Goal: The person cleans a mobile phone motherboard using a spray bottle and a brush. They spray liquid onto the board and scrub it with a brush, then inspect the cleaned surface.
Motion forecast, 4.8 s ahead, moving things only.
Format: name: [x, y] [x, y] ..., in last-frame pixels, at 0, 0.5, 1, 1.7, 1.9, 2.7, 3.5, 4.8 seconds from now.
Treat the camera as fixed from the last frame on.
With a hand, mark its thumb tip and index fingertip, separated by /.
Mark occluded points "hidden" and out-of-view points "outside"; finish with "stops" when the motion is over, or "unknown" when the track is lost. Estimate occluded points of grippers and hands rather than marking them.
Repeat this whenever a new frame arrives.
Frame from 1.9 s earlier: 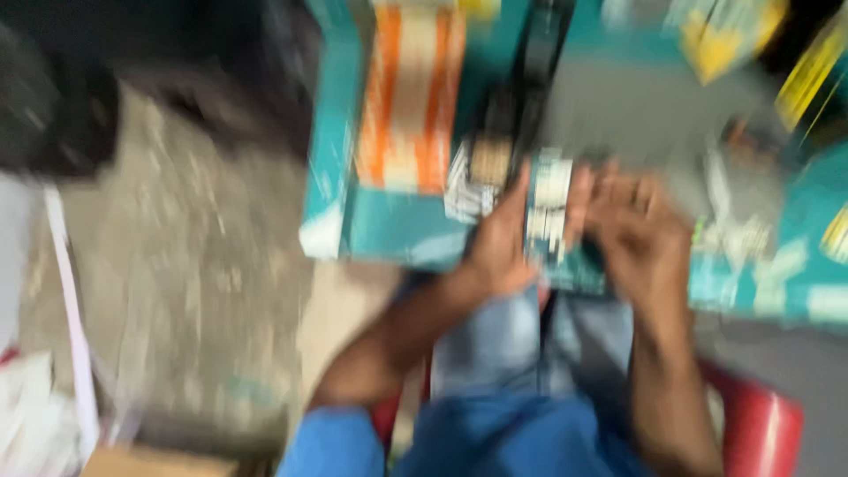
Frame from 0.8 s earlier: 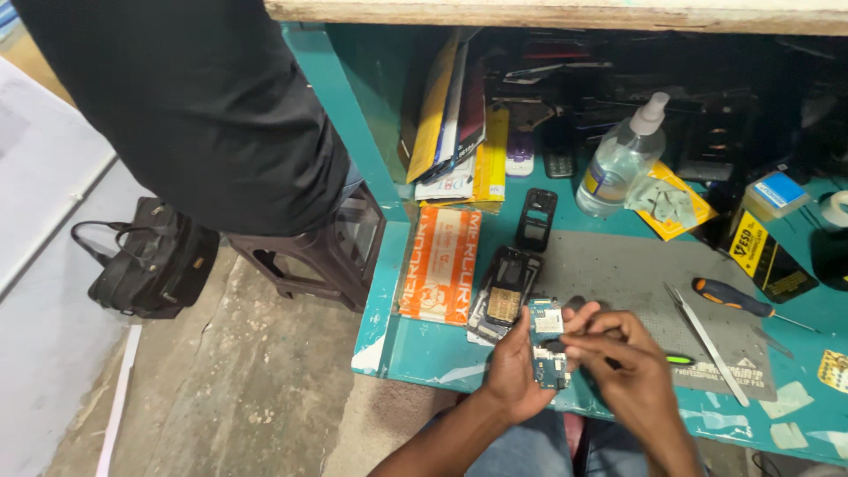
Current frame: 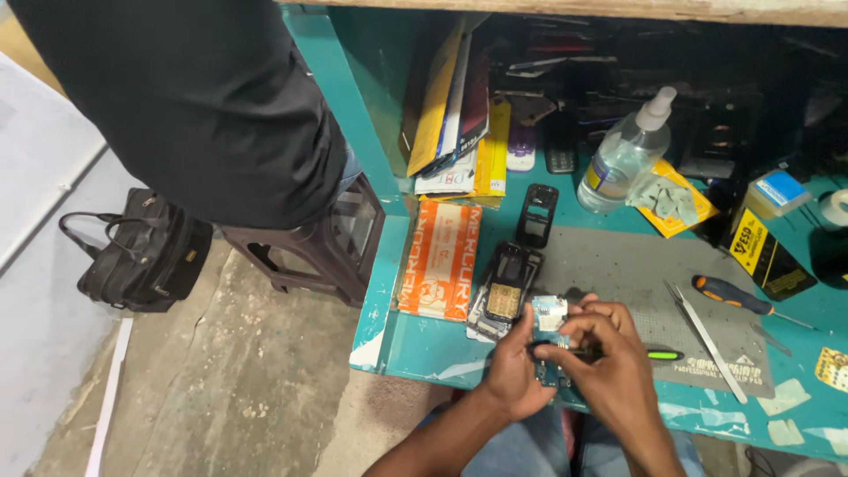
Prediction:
green and black toothbrush: [607, 354] [612, 348] [636, 348] [617, 355] [602, 353] [614, 350] [603, 373] [627, 401]
left hand: [526, 302]/[581, 309] [532, 305]/[586, 313] [531, 303]/[583, 317] [532, 304]/[585, 316] [532, 307]/[583, 317] [536, 312]/[581, 324] [524, 309]/[576, 316] [521, 303]/[563, 320]
right hand: [549, 349]/[575, 330] [558, 346]/[596, 321] [576, 337]/[631, 317] [561, 350]/[607, 320] [545, 355]/[590, 320] [554, 381]/[589, 320] [549, 382]/[605, 334] [582, 408]/[644, 371]

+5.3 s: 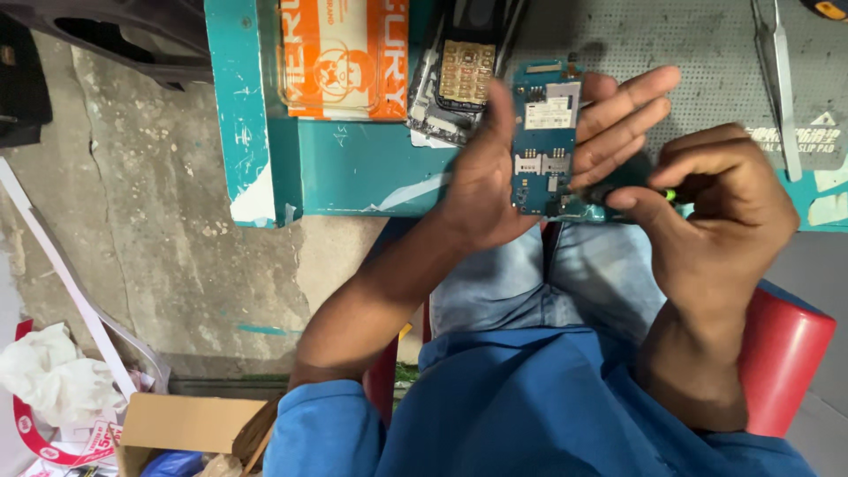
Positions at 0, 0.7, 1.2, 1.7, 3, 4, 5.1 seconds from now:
blue phone motherboard: [545, 138] [534, 139] [538, 143] [547, 142] [706, 190] [697, 188] [673, 190]
green and black toothbrush: [670, 196] [636, 225] [657, 200] [669, 240] outside [823, 240] [787, 228]
left hand: [505, 80]/[603, 100] [517, 83]/[575, 97] [537, 93]/[582, 116] [485, 117]/[582, 107] [611, 230]/[631, 141] [604, 223]/[600, 159] [607, 229]/[608, 161]
right hand: [612, 192]/[664, 180] [562, 224]/[604, 207] [575, 198]/[614, 185] [597, 249]/[650, 187] [806, 200]/[831, 182] [784, 196]/[819, 183] [730, 189]/[752, 175]

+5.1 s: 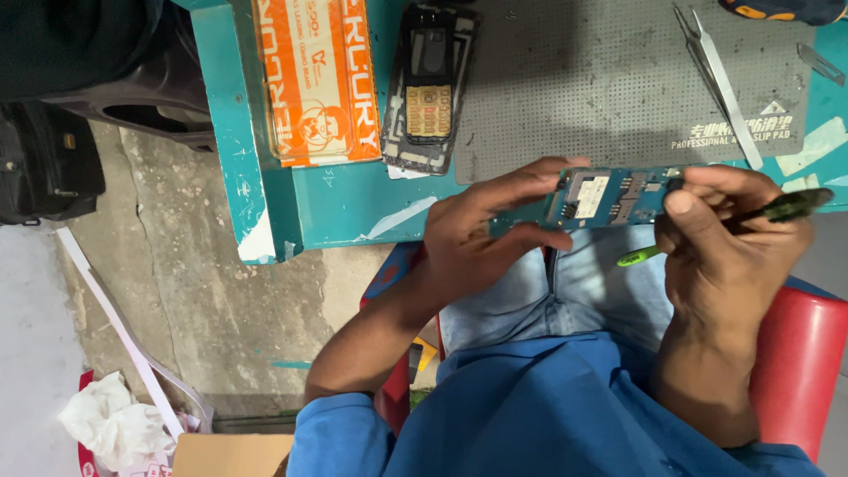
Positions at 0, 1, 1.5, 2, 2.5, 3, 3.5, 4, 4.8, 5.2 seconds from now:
blue phone motherboard: [616, 199] [589, 193] [532, 174] [503, 186] [518, 177] [513, 171] [507, 173] [502, 174] [505, 173] [501, 167]
green and black toothbrush: [729, 225] [700, 226] [633, 273] [577, 254] [550, 244] [540, 223] [542, 232] [526, 224] [542, 246] [556, 232]
left hand: [559, 238]/[545, 179] [538, 221]/[537, 168] [531, 185]/[502, 100] [507, 177]/[513, 95] [529, 160]/[514, 95] [520, 149]/[512, 95] [513, 152]/[503, 101] [508, 152]/[500, 103] [512, 153]/[493, 104] [512, 149]/[485, 99]
right hand: [674, 194]/[692, 179] [653, 197]/[666, 179] [562, 251]/[596, 238] [569, 260]/[579, 208] [552, 242]/[563, 224] [544, 220]/[548, 198] [542, 221]/[546, 203] [532, 220]/[531, 212] [546, 226]/[547, 222] [563, 215]/[563, 207]

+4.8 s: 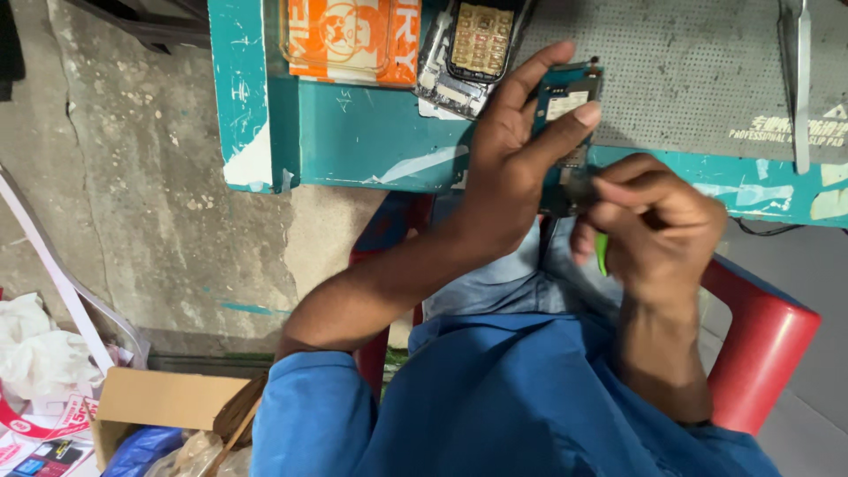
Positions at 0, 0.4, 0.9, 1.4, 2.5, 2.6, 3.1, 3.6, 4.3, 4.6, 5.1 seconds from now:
blue phone motherboard: [564, 136] [566, 128] [558, 131] [554, 130] [557, 121] [558, 121] [564, 129] [564, 134] [546, 149] [548, 153] [554, 160]
green and black toothbrush: [596, 223] [607, 210] [595, 212] [598, 214] [600, 216] [601, 212] [603, 203] [581, 223] [559, 214] [560, 218] [570, 220]
left hand: [583, 113]/[566, 55] [589, 108]/[562, 46] [580, 110]/[551, 50] [579, 108]/[551, 51] [580, 94]/[552, 33] [583, 94]/[556, 34] [586, 99]/[567, 44] [589, 108]/[571, 51] [566, 121]/[556, 74] [568, 131]/[560, 73] [579, 136]/[570, 76]
right hand: [603, 202]/[608, 197] [620, 192]/[621, 184] [609, 188]/[608, 183] [614, 189]/[610, 182] [609, 186]/[608, 163] [607, 183]/[607, 161] [607, 184]/[619, 166] [589, 191]/[600, 181] [569, 200]/[579, 200] [569, 209]/[575, 204] [572, 208]/[576, 202]

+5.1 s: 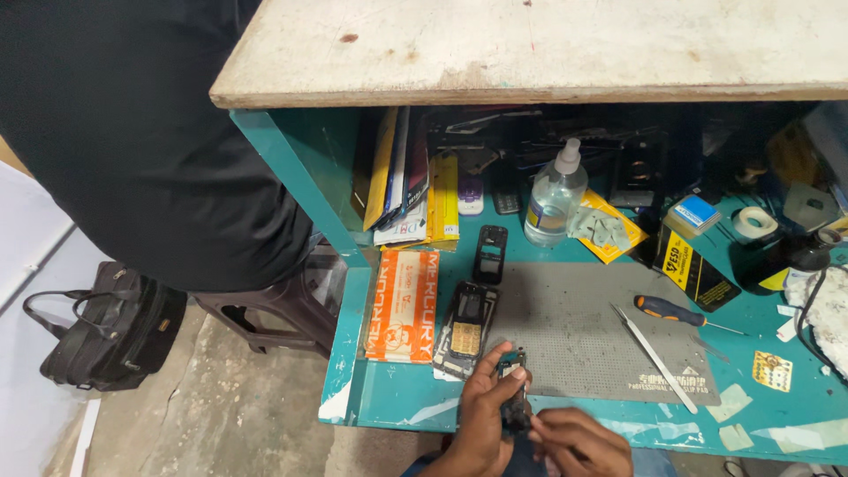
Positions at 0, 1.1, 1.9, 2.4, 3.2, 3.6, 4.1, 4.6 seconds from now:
green and black toothbrush: [535, 437] [547, 442] [528, 423] [533, 424] [541, 418] [547, 419] [569, 425] [567, 423]
left hand: [520, 373]/[512, 344] [523, 377]/[514, 346] [524, 379]/[521, 347] [525, 378]/[523, 347] [527, 374]/[531, 350] stops
right hand: [535, 429]/[534, 421] [548, 434]/[551, 412] [531, 421]/[535, 402] [539, 422]/[539, 403] [548, 411]/[548, 395] [551, 413]/[550, 396] [569, 405]/[567, 387] [568, 404]/[566, 386]

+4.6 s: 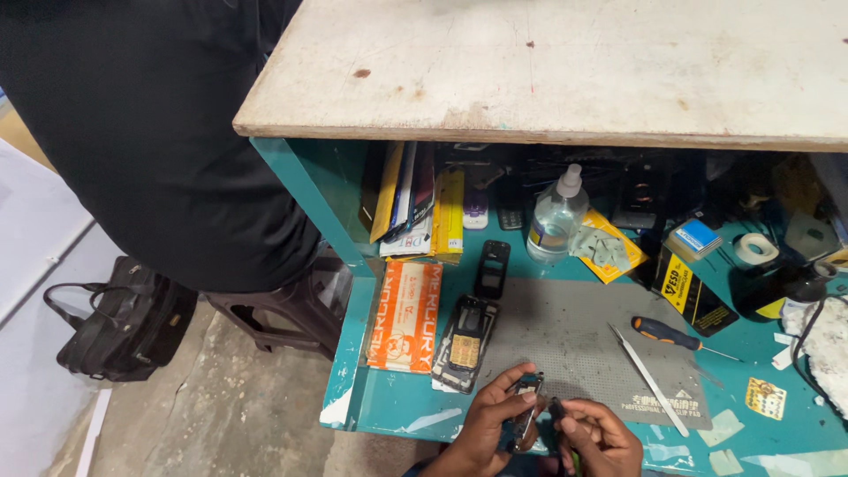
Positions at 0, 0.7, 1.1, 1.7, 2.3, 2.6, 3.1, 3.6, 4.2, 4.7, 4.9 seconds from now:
blue phone motherboard: [522, 412] [524, 412] [522, 414] [521, 415] [522, 413] [520, 412] [518, 412] [516, 413] [519, 405] [523, 381] [525, 377]
green and black toothbrush: [567, 443] [567, 450] [567, 453] [568, 455] [570, 455] [562, 445] [557, 443] [553, 444] [565, 447] [565, 423] [560, 420]
left hand: [529, 396]/[534, 369] [530, 395]/[534, 367] [530, 397]/[534, 369] [527, 397]/[533, 371] [529, 397]/[534, 371] [527, 394]/[533, 369] [528, 396]/[532, 369] [526, 396]/[531, 370] [529, 387]/[533, 361] [526, 367]/[525, 343] [529, 359]/[527, 334]

